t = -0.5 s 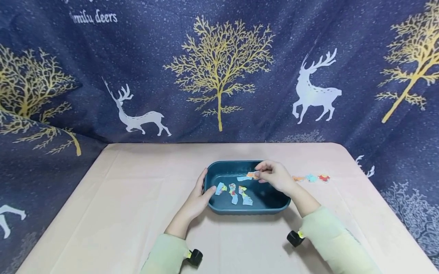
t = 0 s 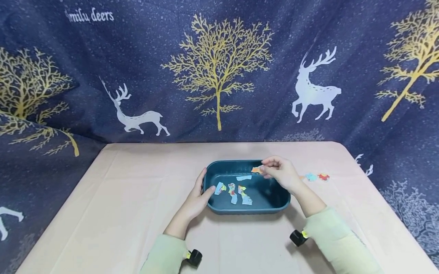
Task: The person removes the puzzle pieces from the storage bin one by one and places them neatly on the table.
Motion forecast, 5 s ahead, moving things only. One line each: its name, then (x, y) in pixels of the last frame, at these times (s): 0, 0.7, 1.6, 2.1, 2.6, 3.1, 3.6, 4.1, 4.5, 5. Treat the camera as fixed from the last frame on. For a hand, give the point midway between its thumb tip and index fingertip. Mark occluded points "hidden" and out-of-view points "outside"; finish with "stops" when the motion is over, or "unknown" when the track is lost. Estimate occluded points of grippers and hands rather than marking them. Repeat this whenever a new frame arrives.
orange puzzle piece: (257, 170) (266, 166) (281, 167) (295, 168) (309, 168) (320, 169) (328, 172) (336, 173) (338, 175) (337, 178)
right hand: (261, 166) (271, 162) (286, 163) (301, 165) (317, 165) (328, 166) (334, 167) (340, 167) (342, 170) (342, 171)

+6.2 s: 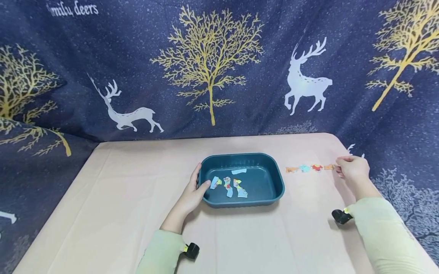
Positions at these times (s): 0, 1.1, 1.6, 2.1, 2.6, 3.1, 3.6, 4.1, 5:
right hand: (339, 160) (311, 154) (293, 153) (272, 156) (255, 157) (245, 163) (242, 172) (244, 176) (246, 178)

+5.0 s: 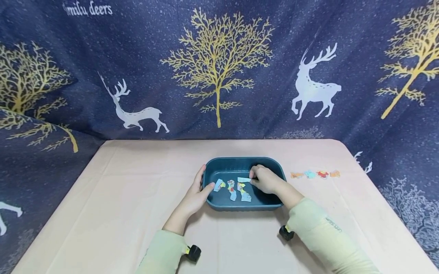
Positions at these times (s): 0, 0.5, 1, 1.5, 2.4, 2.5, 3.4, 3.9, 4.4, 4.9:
light blue strip puzzle piece: (244, 180) (243, 177) (247, 174) (255, 171) (273, 166) (276, 165) (315, 164) (340, 170) (351, 169) (346, 170)
right hand: (250, 181) (249, 178) (254, 174) (262, 171) (280, 165) (283, 164) (327, 162) (351, 168) (360, 166) (356, 168)

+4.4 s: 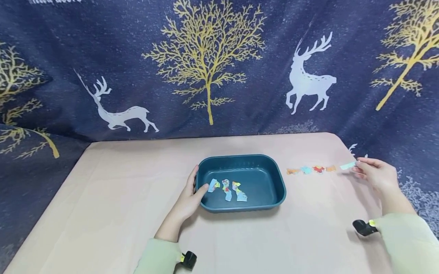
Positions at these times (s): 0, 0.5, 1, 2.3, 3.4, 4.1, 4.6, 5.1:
right hand: (357, 161) (353, 163) (351, 165) (349, 157) (300, 154) (274, 156) (261, 159) (244, 168)

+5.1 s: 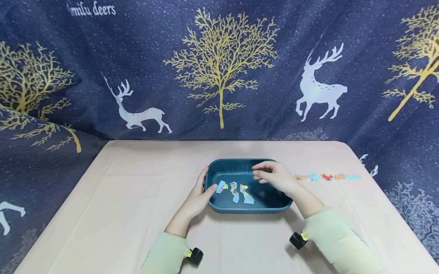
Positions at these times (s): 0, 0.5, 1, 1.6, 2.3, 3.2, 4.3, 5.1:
blue, yellow and pink puzzle piece: (246, 194) (246, 194) (246, 194) (245, 192) (249, 193) (253, 188) (269, 169) (290, 169)
right hand: (253, 171) (245, 177) (245, 185) (242, 192) (245, 193) (245, 182) (266, 168) (290, 167)

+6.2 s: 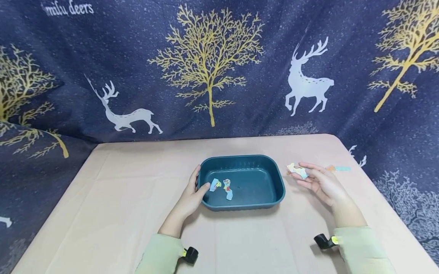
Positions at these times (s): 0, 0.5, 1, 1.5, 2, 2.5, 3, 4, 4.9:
blue, yellow and pink puzzle piece: (297, 170) (298, 178) (298, 180) (301, 179) (297, 179) (298, 177) (297, 178) (296, 180) hidden
right hand: (302, 167) (301, 172) (301, 173) (306, 175) (306, 175) (311, 172) (310, 172) (297, 164) (254, 168)

